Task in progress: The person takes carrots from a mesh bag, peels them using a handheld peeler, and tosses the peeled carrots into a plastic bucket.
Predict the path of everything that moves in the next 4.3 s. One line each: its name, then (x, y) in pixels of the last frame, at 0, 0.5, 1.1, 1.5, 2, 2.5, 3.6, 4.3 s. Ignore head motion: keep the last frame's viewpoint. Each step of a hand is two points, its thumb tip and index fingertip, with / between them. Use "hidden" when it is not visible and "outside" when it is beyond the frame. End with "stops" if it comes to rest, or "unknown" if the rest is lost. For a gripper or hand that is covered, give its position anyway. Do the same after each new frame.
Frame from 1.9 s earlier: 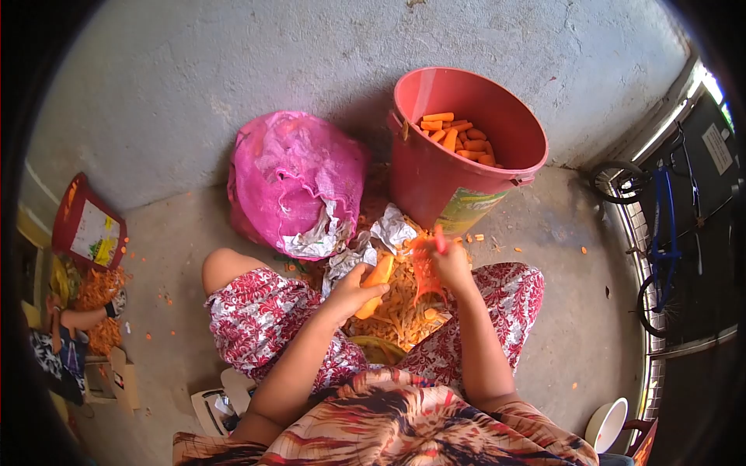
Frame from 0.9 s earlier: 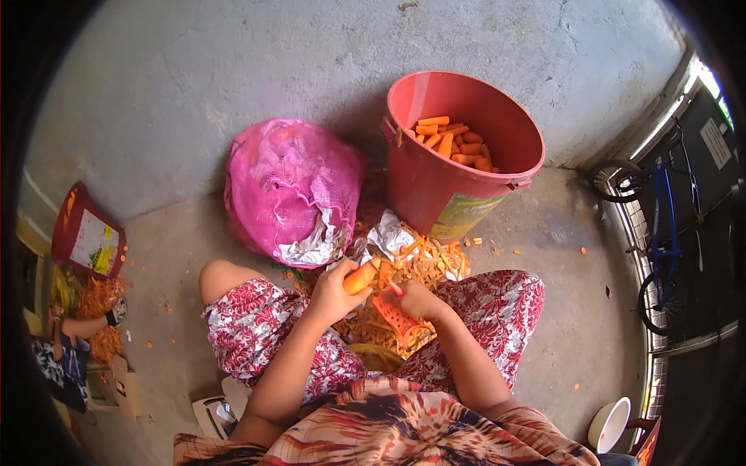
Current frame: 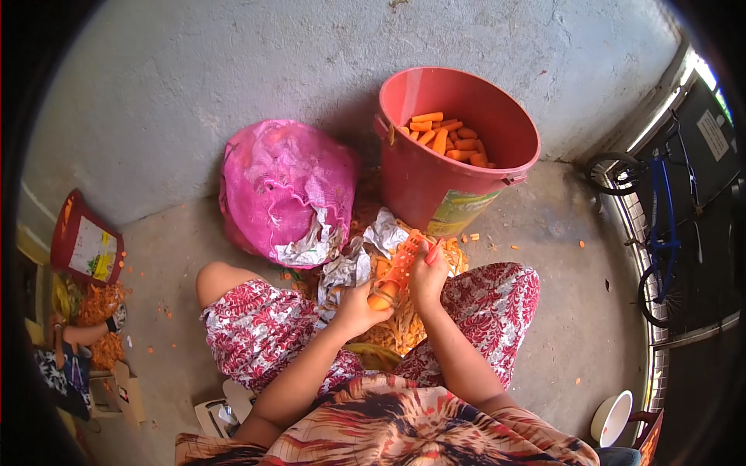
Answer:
thick peeled carrot: (382, 297) (378, 302) (372, 286) (359, 277) (362, 288) (349, 279) (358, 289) (450, 170)
orange handheld peeler: (400, 268) (394, 270) (399, 279) (405, 279) (406, 281) (386, 322) (389, 321) (384, 336)
red-handled knife: (435, 249) (428, 254) (415, 255) (415, 261) (422, 252) (375, 289) (376, 290) (358, 316)
left hand: (390, 311)/(381, 289) (390, 315)/(380, 294) (381, 294)/(372, 280) (364, 286)/(358, 266) (362, 304)/(362, 276) (355, 290)/(348, 268) (363, 305)/(360, 283) (446, 182)/(452, 147)
right hand: (422, 244)/(426, 261) (420, 246)/(424, 264) (402, 259)/(396, 266) (404, 257)/(388, 265) (408, 255)/(394, 262) (380, 305)/(379, 301) (380, 304)/(384, 305) (373, 322)/(379, 326)

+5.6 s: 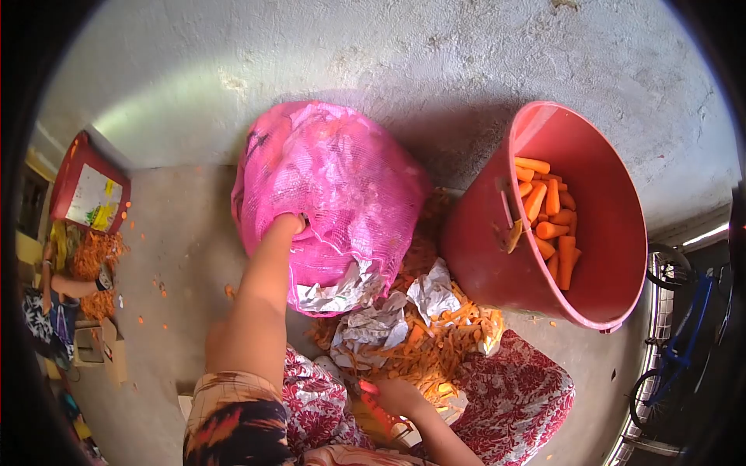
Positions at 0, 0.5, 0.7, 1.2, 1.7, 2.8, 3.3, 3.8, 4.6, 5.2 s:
slender carrot: hidden hidden hidden hidden (287, 334) (338, 398) (394, 420) (415, 455) (410, 445) (407, 455)
orange handheld peeler: (382, 415) (379, 412) (378, 414) (375, 413) (388, 424) (404, 425) (437, 434) (440, 434) (452, 424) (434, 441)
red-handled knife: (360, 382) (358, 381) (357, 380) (358, 380) (374, 392) (409, 396) (499, 420) (503, 418) (508, 413) (492, 425)
left hand: (306, 213)/(297, 211) (311, 218)/(301, 218) (310, 219)/(303, 222) (296, 210)/(288, 203) (243, 318)/(294, 319) (326, 372)/(357, 388) (395, 399)/(415, 408) (424, 437)/(453, 440) (417, 423)/(428, 437) (418, 430)/(432, 442)
right hand: (375, 399)/(380, 398) (373, 394)/(378, 390) (373, 394)/(377, 389) (372, 393)/(376, 389) (383, 407)/(384, 400) (406, 411)/(408, 403) (479, 416)/(463, 413) (484, 417)/(464, 408) (497, 408)/(484, 407) (471, 423)/(463, 429)

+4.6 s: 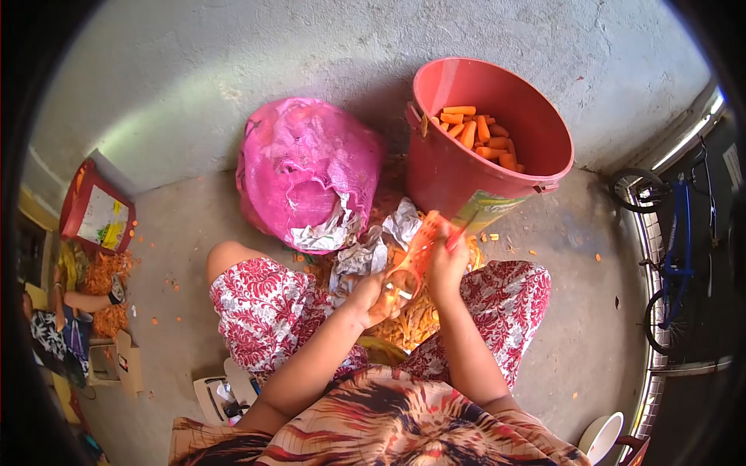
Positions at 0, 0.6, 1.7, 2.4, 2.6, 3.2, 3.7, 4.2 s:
slender carrot: (390, 292) (388, 296) (398, 295) (359, 257) (364, 260) (375, 263) (378, 259) (385, 266)
orange handheld peeler: (416, 254) (404, 269) (452, 241) (406, 299) (390, 312) (393, 308) (401, 303) (402, 299)
red-handled knife: (458, 234) (446, 241) (486, 237) (411, 265) (392, 274) (392, 271) (398, 265) (408, 261)
left hand: (390, 266)/(403, 279) (391, 266)/(404, 275) (397, 273)/(402, 298) (369, 263)/(361, 248) (372, 264)/(364, 253) (378, 270)/(372, 264) (380, 268)/(371, 262) (386, 276)/(377, 273)
right hand: (444, 226)/(437, 235) (425, 239)/(425, 252) (478, 227)/(473, 235) (407, 276)/(413, 280) (390, 289)/(397, 294) (398, 288)/(403, 292) (411, 276)/(416, 276) (413, 276)/(421, 277)

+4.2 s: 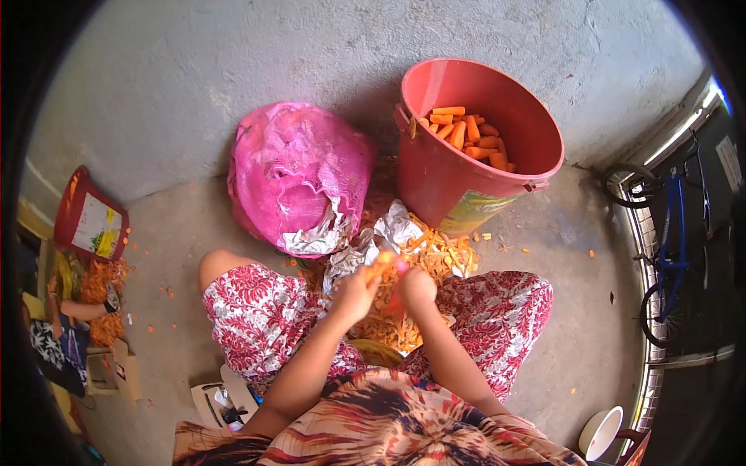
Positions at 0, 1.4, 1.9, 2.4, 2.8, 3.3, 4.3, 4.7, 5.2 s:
slender carrot: (377, 269) (383, 286) (385, 292) (384, 293) (382, 294) (381, 294) (381, 292) (375, 303) (377, 273)
orange handheld peeler: (395, 302) (425, 254) (422, 248) (404, 266) (396, 270) (405, 264) (417, 257) (402, 264) (426, 254)
red-handled knife: (400, 263) (468, 241) (459, 236) (446, 248) (436, 251) (449, 244) (458, 242) (443, 247) (469, 239)
left hand: (378, 280)/(368, 276) (378, 274)/(389, 294) (381, 277)/(390, 296) (379, 276)/(387, 289) (378, 274)/(388, 278) (378, 274)/(391, 277) (371, 269)/(385, 270) (373, 273)/(390, 273) (369, 267)/(387, 260)
right hand: (405, 278)/(413, 279) (451, 233)/(441, 244) (449, 229)/(444, 235) (430, 242)/(424, 255) (418, 245)/(411, 257) (431, 239)/(424, 247) (440, 236)/(433, 237) (428, 243)/(419, 247) (450, 235)/(443, 245)

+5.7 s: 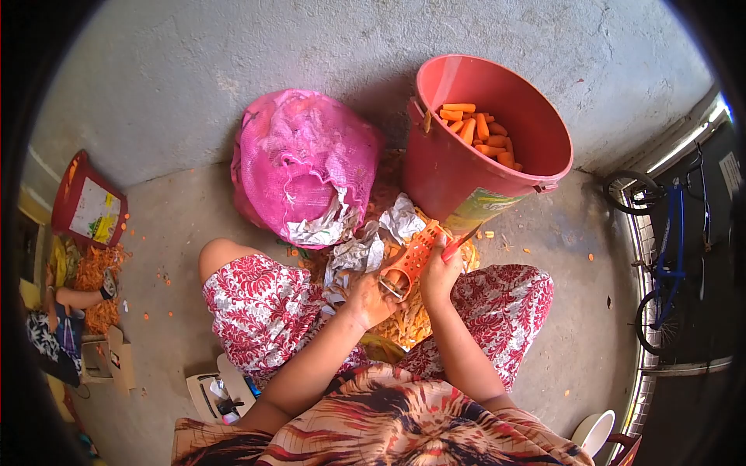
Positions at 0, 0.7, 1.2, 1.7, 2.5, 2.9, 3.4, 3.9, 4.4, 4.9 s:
orange handheld peeler: (413, 257) (462, 234) (449, 240) (441, 244) (426, 253) (437, 241) (434, 246) (448, 245) (473, 239) (439, 255)
red-handled knife: (458, 242) (497, 234) (484, 239) (480, 241) (466, 243) (476, 236) (466, 239) (485, 236) (507, 235) (477, 235)
left hand: (383, 264)/(403, 262) (392, 277)/(411, 271) (388, 273)/(403, 277) (389, 271)/(403, 274) (404, 292)/(402, 275) (404, 291)/(399, 274) (402, 293)/(398, 275) (402, 293)/(406, 276) (401, 300)/(411, 277) (386, 281)/(386, 272)
right hand: (441, 237)/(433, 247) (489, 223)/(483, 227) (479, 227)/(474, 236) (470, 228)/(466, 236) (456, 236)/(451, 239) (466, 225)/(463, 235) (460, 230)/(458, 246) (477, 227)/(473, 233) (493, 226)/(484, 227) (457, 235)/(449, 244)

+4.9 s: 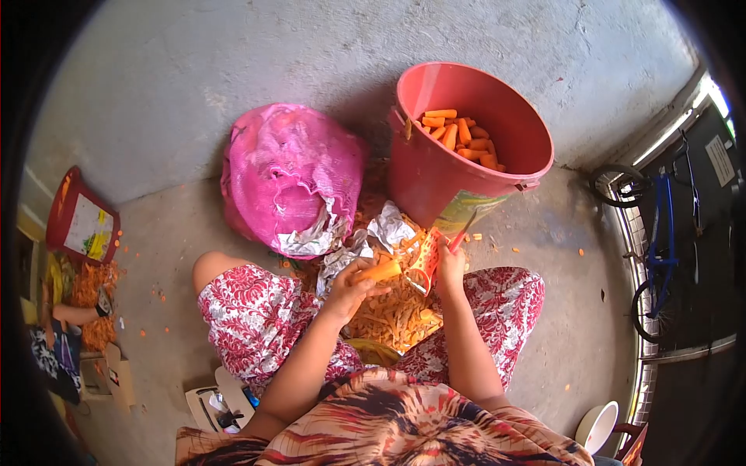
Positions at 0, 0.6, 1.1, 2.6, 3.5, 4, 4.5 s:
slender carrot: (378, 273) (370, 284) (380, 290) (381, 293) (385, 296) (378, 299) (378, 296)
orange handheld peeler: (425, 257) (420, 261) (416, 253) (400, 262) (430, 247) (432, 244) (443, 246)
red-handled knife: (462, 235) (456, 236) (452, 237) (436, 243) (467, 226) (464, 237) (472, 240)
left hand: (374, 284)/(373, 275) (365, 283)/(376, 268) (388, 302)/(390, 292) (390, 312)/(387, 306) (401, 309)/(391, 295) (393, 298)/(384, 292) (386, 296)/(378, 293)
right hand: (442, 237)/(435, 246) (438, 238)/(431, 249) (436, 232)/(429, 240) (420, 236)/(421, 248) (448, 223)/(442, 222) (451, 230)/(446, 228) (462, 234)/(453, 237)

